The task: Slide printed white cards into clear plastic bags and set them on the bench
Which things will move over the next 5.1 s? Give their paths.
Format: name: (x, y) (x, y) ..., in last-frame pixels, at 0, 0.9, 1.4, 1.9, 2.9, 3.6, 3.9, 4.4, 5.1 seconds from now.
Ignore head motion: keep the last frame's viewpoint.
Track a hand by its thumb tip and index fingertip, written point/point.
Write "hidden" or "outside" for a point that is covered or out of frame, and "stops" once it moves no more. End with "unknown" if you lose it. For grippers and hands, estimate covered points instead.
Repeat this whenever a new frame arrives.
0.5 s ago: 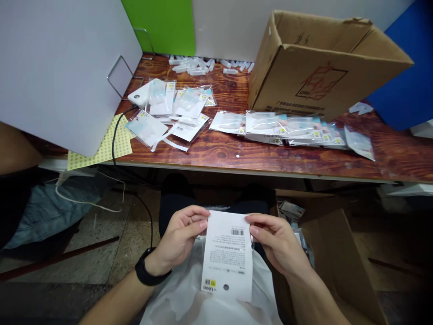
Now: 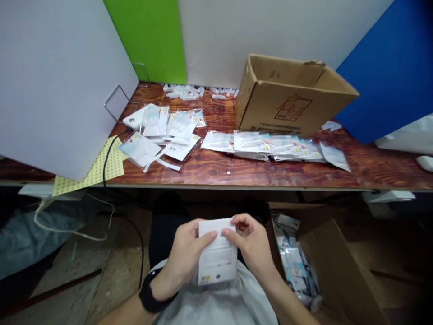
white card in clear bag: (217, 252) (380, 174) (325, 142) (321, 145) stops
white card in clear bag: (181, 148) (181, 148) (183, 149) (186, 150) (220, 230) (205, 196) (208, 187) (197, 173) (211, 179)
white adhesive backing strip: hidden hidden hidden hidden (205, 141) (190, 149) (206, 159) (276, 53) hidden
right hand: (223, 228)/(231, 223) (367, 174)/(375, 172) (315, 152)/(326, 138) (282, 159)/(291, 141) (231, 178)/(220, 165) (214, 173)/(185, 155) (222, 166)/(205, 164) (330, 27)/(303, 41) (229, 145)/(215, 146)

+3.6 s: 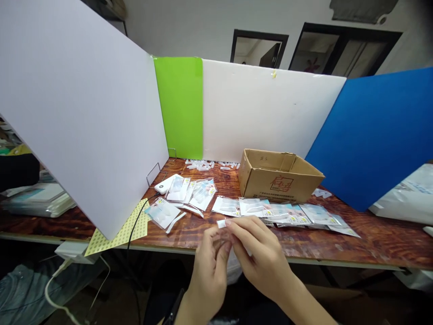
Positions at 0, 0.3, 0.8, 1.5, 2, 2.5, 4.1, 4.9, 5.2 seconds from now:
white card in clear bag: (232, 257) (234, 247) (222, 232) (234, 235) outside outside (254, 306) (289, 206) (287, 206)
white adhesive backing strip: (222, 223) (232, 231) (262, 165) hidden hidden hidden hidden hidden hidden
left hand: (227, 241)/(228, 229) (232, 251)/(236, 230) (216, 217)/(214, 216) (222, 215)/(222, 216) (222, 288)/(225, 275) (215, 315)/(219, 324) (218, 296)/(226, 285) unknown
right hand: (236, 240)/(224, 229) (242, 236)/(234, 235) (285, 160)/(275, 161) (242, 220)/(232, 218) (253, 293)/(240, 283) (260, 318)/(247, 319) (265, 301)/(256, 287) (280, 223)/(275, 216) (281, 228)/(280, 216)

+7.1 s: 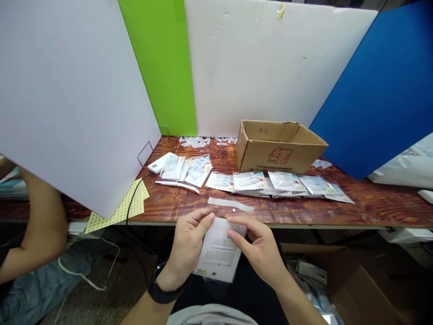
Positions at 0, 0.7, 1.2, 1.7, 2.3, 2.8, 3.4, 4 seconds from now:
white card in clear bag: (220, 248) (222, 219) (200, 224) (198, 215) (226, 277) outside outside (222, 324)
white adhesive backing strip: (231, 204) (221, 203) (258, 142) hidden hidden hidden hidden hidden
left hand: (214, 213)/(218, 208) (218, 217)/(224, 204) (195, 202)/(192, 200) (190, 196)/(185, 195) (212, 237)/(213, 225) (206, 296)/(205, 298) (200, 300)/(203, 307) (207, 291)/(214, 276)
right hand: (231, 231)/(227, 220) (228, 207)/(218, 206) (272, 132)/(264, 134) (261, 124)/(257, 131) (241, 237)/(231, 235) (251, 299)/(238, 305) (256, 309)/(240, 312) (236, 287)/(235, 279)

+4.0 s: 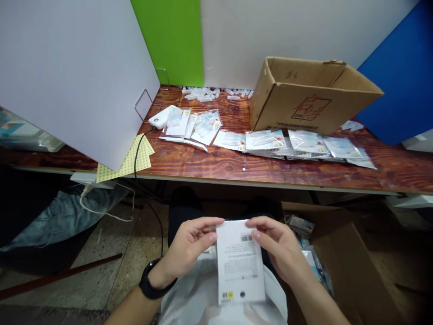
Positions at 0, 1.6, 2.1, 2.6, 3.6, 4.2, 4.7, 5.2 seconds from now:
white card in clear bag: (240, 262) (234, 219) (372, 151) (334, 139) stops
white card in clear bag: (177, 123) (177, 123) (177, 123) (177, 123) (215, 165) (235, 187) (228, 194) (228, 184)
white adhesive backing strip: hidden hidden hidden hidden hidden hidden (256, 143) (247, 140)
right hand: (248, 232)/(246, 226) (256, 214)/(249, 206) (374, 159)/(379, 151) (324, 153)/(330, 144) (227, 154)/(224, 142) (264, 160)/(279, 131) (252, 174)/(248, 163) (261, 165)/(263, 144)

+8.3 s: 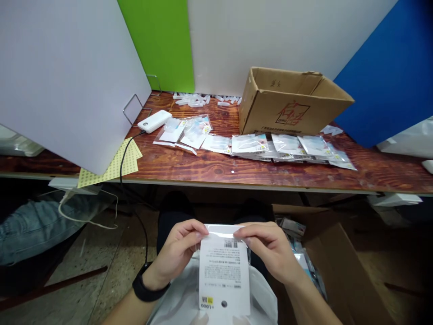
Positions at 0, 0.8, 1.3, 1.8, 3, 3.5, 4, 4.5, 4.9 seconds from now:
white card in clear bag: (225, 275) (225, 236) (240, 204) (342, 138) (269, 141) stops
white card in clear bag: (196, 133) (196, 133) (196, 133) (196, 133) (209, 184) (209, 187) (223, 176) (200, 184) (196, 191)
white adhesive backing strip: hidden hidden hidden hidden (219, 133) (226, 144) (217, 148) (278, 94) hidden
left hand: (204, 232)/(205, 234) (208, 223)/(214, 213) unknown
right hand: (247, 236)/(235, 238) (225, 219)/(236, 213) (262, 211)/(256, 188) (327, 146)/(337, 130) (221, 157)/(220, 150) (227, 167)/(223, 156) (226, 150)/(218, 151) (304, 74)/(289, 79) (284, 51)/(283, 61)

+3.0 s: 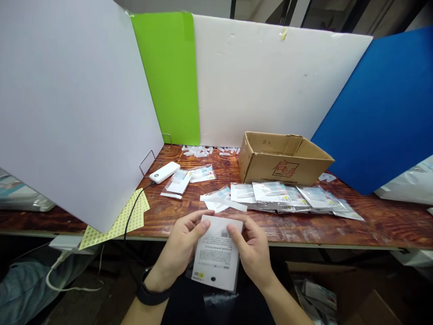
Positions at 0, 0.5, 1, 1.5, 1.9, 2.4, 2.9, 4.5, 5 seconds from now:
white card in clear bag: (218, 253) (218, 256) (232, 246) (208, 249) (204, 256) (207, 285) outside (242, 279) hidden
white adhesive backing strip: (227, 202) (234, 212) (227, 220) (271, 166) hidden hidden hidden hidden hidden
left hand: (209, 220)/(214, 213) (217, 220)/(221, 219) (228, 238)/(232, 223) (207, 218)/(203, 212) (196, 224)/(192, 221) (192, 239)/(192, 237) outside/(211, 307) unknown
right hand: (230, 227)/(229, 217) (236, 236)/(232, 226) (235, 224)/(228, 226) (288, 156)/(277, 157) (270, 133)/(270, 138) (221, 248)/(215, 257) outside (261, 284)/(257, 268) unknown

